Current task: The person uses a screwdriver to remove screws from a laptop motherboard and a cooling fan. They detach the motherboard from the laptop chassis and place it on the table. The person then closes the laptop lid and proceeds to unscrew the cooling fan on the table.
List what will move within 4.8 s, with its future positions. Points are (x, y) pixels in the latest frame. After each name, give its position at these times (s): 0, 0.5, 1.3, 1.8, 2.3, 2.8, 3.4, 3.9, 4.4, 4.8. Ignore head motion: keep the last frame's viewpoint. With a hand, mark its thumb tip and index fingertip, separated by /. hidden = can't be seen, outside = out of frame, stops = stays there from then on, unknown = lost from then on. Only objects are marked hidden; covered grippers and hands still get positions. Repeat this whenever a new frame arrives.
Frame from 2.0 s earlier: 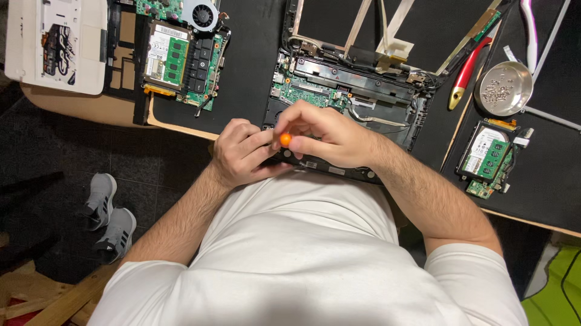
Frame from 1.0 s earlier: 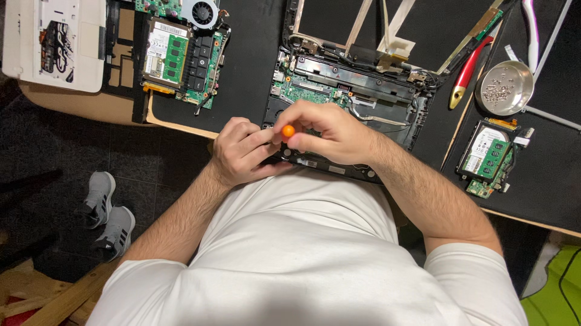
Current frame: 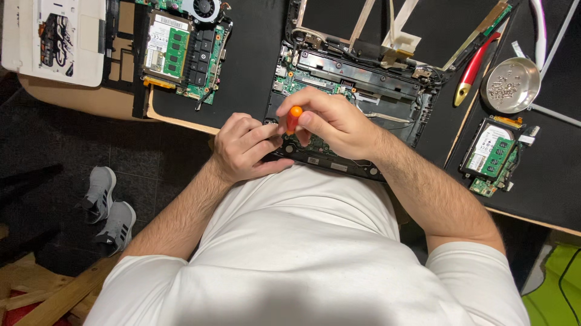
red and orange screwdriver: (292, 121) (364, 101) outside (385, 148) (351, 151) (345, 157) (333, 153) (332, 154) (343, 158) (345, 157)
left hand: (294, 156)/(279, 142) (293, 138)/(279, 139) (291, 130)/(280, 134) (300, 140)/(293, 135) stops
right hand: (301, 115)/(279, 115) (389, 92)/(372, 80) (577, 95)/(572, 96) (368, 146)/(370, 135) (338, 151)/(347, 143) (331, 154)/(332, 146) (333, 173)/(329, 160) (341, 168)/(332, 163) (350, 162)/(336, 149) (352, 162)/(339, 141)

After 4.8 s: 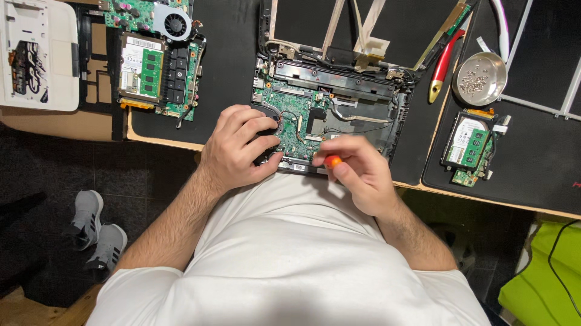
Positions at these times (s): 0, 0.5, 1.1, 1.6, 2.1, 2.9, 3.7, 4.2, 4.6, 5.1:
red and orange screwdriver: (330, 160) (333, 159) (332, 155) (332, 154) (345, 145) (336, 151) (332, 156) (329, 159) (333, 153) (335, 148)
right hand: (338, 165)/(324, 145) (334, 167)/(336, 151) (349, 154)/(325, 138) (336, 160)/(336, 143) (371, 147)/(348, 129) (353, 153)/(328, 145) (351, 157)/(322, 150) (340, 159)/(321, 151) (344, 156)/(324, 144) (351, 150)/(331, 129)

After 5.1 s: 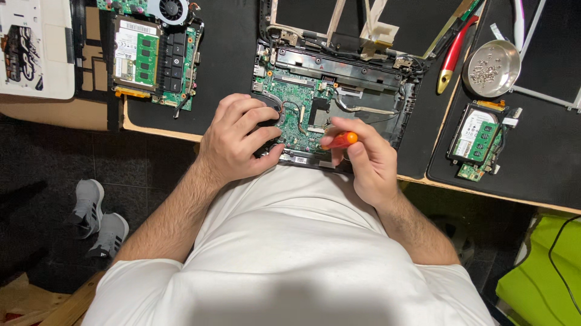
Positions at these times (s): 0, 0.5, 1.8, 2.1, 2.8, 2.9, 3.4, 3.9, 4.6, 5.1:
red and orange screwdriver: (339, 141) (337, 141) (333, 156) (335, 152) (341, 146) (338, 145) (341, 143) (336, 147) (332, 157) (334, 150)
left hand: (285, 141)/(278, 135) (285, 141)/(278, 135) (285, 142)/(278, 134) (285, 142)/(277, 134) (285, 141)/(277, 134) (285, 141)/(278, 134) (296, 160)/(295, 151) (306, 162)/(305, 150) stops
right hand: (355, 143)/(334, 121) (354, 145)/(333, 125) (330, 167)/(337, 146) (339, 160)/(336, 141) (357, 151)/(335, 138) (350, 150)/(330, 138) (357, 147)/(337, 136) (353, 152)/(332, 141) (329, 167)/(331, 147) (350, 152)/(326, 139)

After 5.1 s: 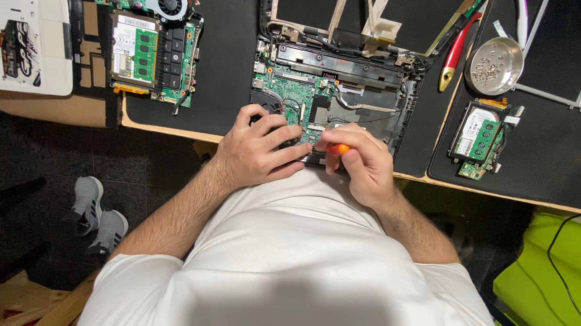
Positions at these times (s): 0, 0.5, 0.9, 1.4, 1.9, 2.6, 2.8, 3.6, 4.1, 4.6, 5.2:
red and orange screwdriver: (335, 149) (341, 141) (345, 141) (355, 144) (360, 145) (360, 145) (359, 145) (362, 149) (338, 146) (330, 152) (332, 157)
left hand: (306, 161)/(307, 148) (306, 161)/(306, 148) (309, 153)/(303, 144) (316, 137)/(309, 147) (310, 141)/(308, 141) (315, 138)/(312, 133) (316, 137)/(313, 135) (316, 136)/(315, 135) (309, 145)/(302, 144) stops
right hand: (350, 151)/(326, 137) (354, 148)/(339, 130) (361, 147)/(347, 129) (375, 150)/(362, 134) (383, 150)/(369, 134) (381, 151)/(368, 135) (381, 150)/(368, 135) (390, 150)/(372, 133) (343, 156)/(342, 138) (336, 161)/(326, 135) (335, 168)/(334, 146)

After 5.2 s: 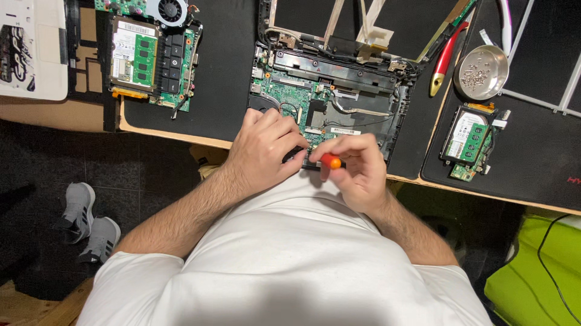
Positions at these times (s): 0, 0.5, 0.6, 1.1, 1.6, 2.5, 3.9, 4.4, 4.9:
red and orange screwdriver: (329, 159) (331, 149) (338, 145) (346, 145) (366, 158) (492, 100) (348, 153) (369, 153) (373, 153)
left hand: (304, 149)/(302, 147) (305, 148)/(302, 144) (304, 148)/(301, 144) (311, 148)/(309, 141) (316, 143)/(313, 143) (305, 145)/(313, 147) (258, 133)/(252, 130) (262, 142)/(256, 124) (266, 143)/(261, 127)
right hand: (332, 169)/(330, 148) (351, 152)/(330, 141) (367, 147)/(340, 134) (381, 147)/(352, 133) (364, 172)/(355, 153) (482, 87)/(489, 86) (333, 145)/(347, 150) (336, 145)/(361, 159) (338, 143)/(365, 158)

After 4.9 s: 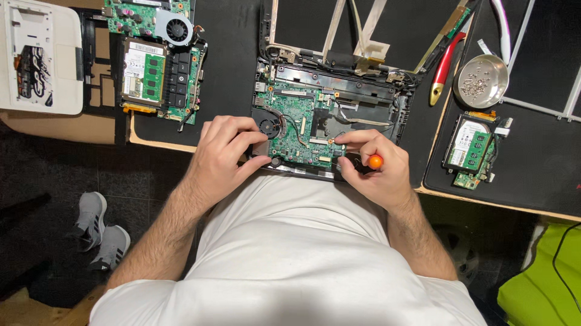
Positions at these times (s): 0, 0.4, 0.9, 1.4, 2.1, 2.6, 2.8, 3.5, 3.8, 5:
red and orange screwdriver: (374, 162) (391, 155) (409, 167) (409, 175) (422, 166) (517, 139) (526, 121) (529, 107) (478, 150) (386, 129)
green motherboard with a curved cutout: (300, 127) (305, 123) (315, 136) (325, 142) (345, 131) (444, 96) (453, 83) (442, 68) (476, 92) (476, 92)
left hand: (269, 154)/(265, 138) (279, 158)/(271, 138) (291, 177)/(287, 153) (293, 175)/(290, 155) (317, 177)/(319, 151) (297, 180)/(296, 160) (296, 180)/(298, 161) (296, 169)/(296, 159) (303, 170)/(301, 163) (279, 129)/(272, 107)
right hand: (340, 153)/(367, 168) (353, 146)/(379, 159) (370, 160)/(400, 167) (372, 172)/(400, 176) (387, 157)/(416, 167) (485, 120)/(514, 136) (493, 103)/(524, 117) (488, 87)/(530, 95) (459, 137)/(474, 143) (382, 134)/(364, 127)

